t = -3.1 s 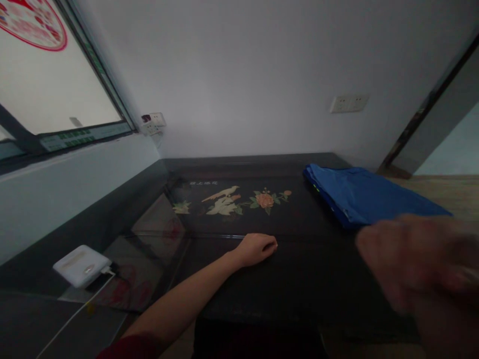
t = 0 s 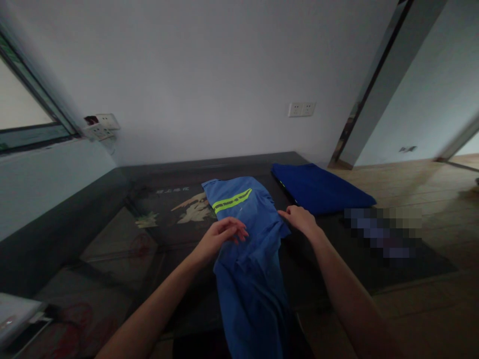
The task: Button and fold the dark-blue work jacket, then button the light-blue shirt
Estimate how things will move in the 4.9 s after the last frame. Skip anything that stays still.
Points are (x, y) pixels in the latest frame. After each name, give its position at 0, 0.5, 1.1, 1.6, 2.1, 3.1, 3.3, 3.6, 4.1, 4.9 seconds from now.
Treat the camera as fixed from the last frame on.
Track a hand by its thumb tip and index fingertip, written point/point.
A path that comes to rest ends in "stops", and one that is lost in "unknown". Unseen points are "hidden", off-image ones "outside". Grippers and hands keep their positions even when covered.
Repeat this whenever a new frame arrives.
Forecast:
light-blue shirt with reflective stripes: (249, 249) (246, 252) (245, 253) (244, 242) (234, 241) (242, 243) (245, 246) (240, 246) (239, 247) (235, 254)
left hand: (240, 230)/(245, 232) (241, 226)/(242, 223) (240, 224)/(234, 231) (184, 204)/(186, 206) (121, 212)/(123, 210) (222, 214)/(215, 204) (222, 207)/(217, 199) (225, 201)/(222, 198) (220, 197)/(220, 197) (227, 215)/(228, 217)
right hand: (277, 212)/(284, 218) (254, 227)/(247, 210) (240, 237)/(238, 217) (289, 203)/(282, 200) (321, 200)/(316, 196) (283, 268)/(274, 251) (288, 285)/(275, 267) (274, 294)/(259, 276) (247, 222)/(242, 223) (235, 212)/(232, 212)

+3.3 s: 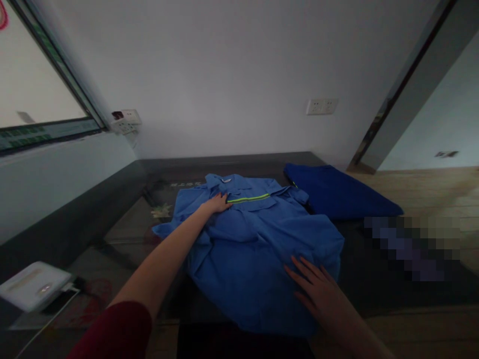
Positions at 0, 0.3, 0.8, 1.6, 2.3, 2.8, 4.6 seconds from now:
light-blue shirt with reflective stripes: (253, 245) (249, 245) (247, 246) (245, 252) (246, 254) (246, 253) (230, 239)
left hand: (232, 204)/(227, 196) (235, 198)/(232, 195) (230, 194)/(230, 194) (236, 213)/(238, 215) (240, 212)/(244, 211) (244, 216)/(244, 213) (163, 222)/(176, 212)
right hand: (296, 290)/(283, 270) (281, 298)/(266, 277) (257, 221)/(251, 222) (245, 210)/(242, 210) (245, 209)/(246, 208) (246, 210)/(247, 213) (273, 201)/(277, 207)

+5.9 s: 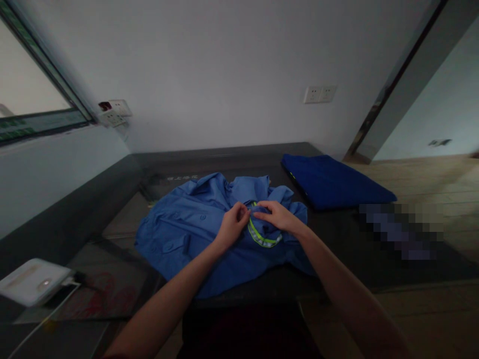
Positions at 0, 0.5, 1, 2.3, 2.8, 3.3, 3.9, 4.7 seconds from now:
left hand: (251, 212)/(247, 216) (253, 213)/(248, 220) (253, 214)/(250, 222) (250, 214)/(248, 220) (256, 216)/(254, 221) (251, 211)/(250, 212) (237, 206)/(240, 199) (248, 211)/(249, 210)
right hand: (252, 214)/(254, 216) (252, 214)/(258, 217) (252, 216)/(261, 217) (253, 213)/(256, 218) (254, 214)/(257, 217) (257, 209)/(259, 214) (276, 188)/(282, 196) (256, 204)/(253, 203)

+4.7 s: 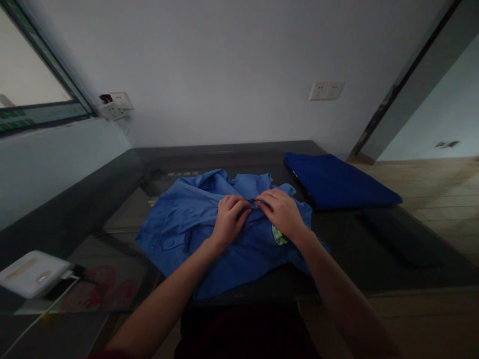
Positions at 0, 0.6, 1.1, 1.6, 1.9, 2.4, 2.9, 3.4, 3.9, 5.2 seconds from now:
right hand: (258, 202)/(255, 201) (254, 221)/(260, 216) (256, 217)/(257, 216) (256, 215)/(253, 212) (256, 214)/(253, 212) (255, 215)/(252, 213) (254, 215)/(254, 215) (254, 213)/(256, 215) (256, 209)/(258, 214) (256, 208)/(256, 212)

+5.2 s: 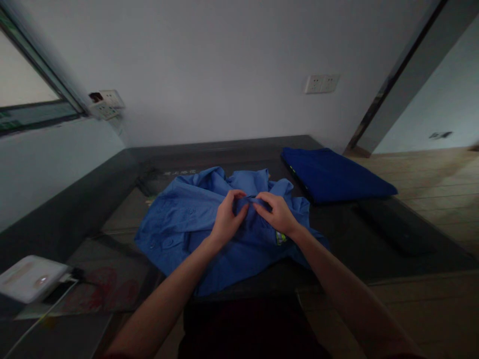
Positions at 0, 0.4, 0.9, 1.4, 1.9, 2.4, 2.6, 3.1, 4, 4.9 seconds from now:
left hand: (246, 205)/(245, 196) (236, 196)/(239, 189) (224, 197)/(227, 198) (236, 203)/(241, 202) (235, 204)/(241, 202) (242, 210)/(244, 210) (243, 209)/(245, 209) (240, 209)/(245, 206) (244, 211)/(245, 211) (243, 207)/(244, 212)
right hand: (254, 204)/(254, 208) (252, 202)/(261, 207) (275, 183)/(281, 190) (266, 190)/(256, 183) (250, 214)/(252, 208) (248, 213)/(249, 210) (249, 213)/(247, 210) (248, 209)/(249, 209) stops

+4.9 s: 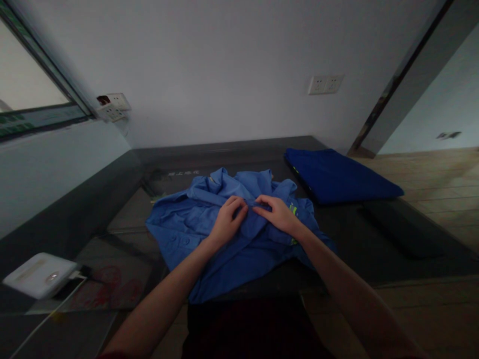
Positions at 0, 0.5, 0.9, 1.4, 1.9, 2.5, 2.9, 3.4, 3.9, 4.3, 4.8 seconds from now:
left hand: (247, 207)/(248, 212) (246, 209)/(247, 213) (248, 211)/(248, 212) (249, 209)/(250, 204) (247, 210)/(248, 206) (231, 199)/(236, 198) (242, 207)/(245, 199) (242, 206)/(241, 201) (243, 209)/(244, 203) (242, 211)/(248, 216) (250, 213)/(249, 212)
right hand: (253, 209)/(254, 209) (253, 211)/(253, 211) (254, 211)/(253, 211) (255, 210)/(254, 211) (254, 211)/(254, 214) (283, 189)/(284, 193) (285, 190)/(282, 192) (281, 189)/(275, 179) (250, 212)/(258, 209) (251, 214)/(255, 216) (251, 216)/(253, 216)

